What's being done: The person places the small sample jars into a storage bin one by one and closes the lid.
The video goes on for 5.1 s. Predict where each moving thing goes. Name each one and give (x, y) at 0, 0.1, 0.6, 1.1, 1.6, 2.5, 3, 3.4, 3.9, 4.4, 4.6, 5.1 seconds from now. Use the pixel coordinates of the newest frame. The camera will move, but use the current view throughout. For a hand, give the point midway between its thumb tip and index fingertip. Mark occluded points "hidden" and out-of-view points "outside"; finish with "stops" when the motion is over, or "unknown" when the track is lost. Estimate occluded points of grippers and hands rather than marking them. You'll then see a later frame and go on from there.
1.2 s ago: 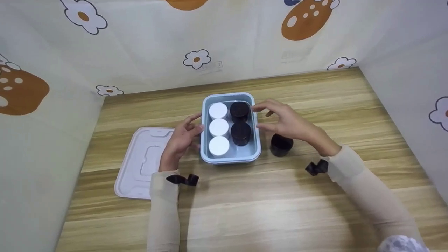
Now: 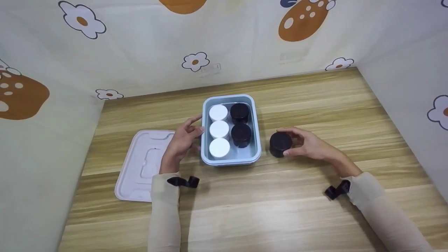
small black jar: (280, 143) (281, 140) (278, 121) (247, 134) (240, 141) (240, 146) stops
white plastic bin lid: (148, 165) (148, 165) (148, 165) (148, 165) (148, 165) (148, 165) (148, 165) (151, 165) (150, 165) (156, 161) (160, 158) (163, 154)
left hand: (201, 124) (200, 124) (201, 124) (201, 124) (200, 123) (201, 124) (177, 130) (133, 139) (121, 156) (129, 161) (130, 159) (142, 145)
right hand: (279, 144) (279, 141) (278, 120) (246, 135) (236, 144) (237, 148) (210, 149) (184, 175) (175, 173) (177, 171) (177, 172) (157, 160)

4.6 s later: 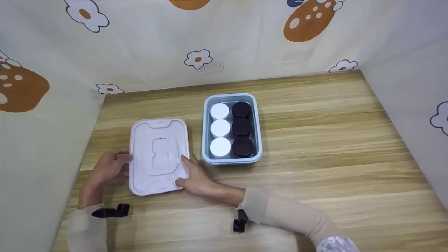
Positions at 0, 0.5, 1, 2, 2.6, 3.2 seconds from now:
white plastic bin lid: (160, 155) (163, 152) (178, 149) (218, 117) (231, 124) (232, 128)
left hand: (129, 155) (142, 142) (175, 136) (188, 121) (203, 122) (204, 126)
right hand: (177, 169) (157, 157) (175, 143) (244, 118) (253, 129) (255, 134)

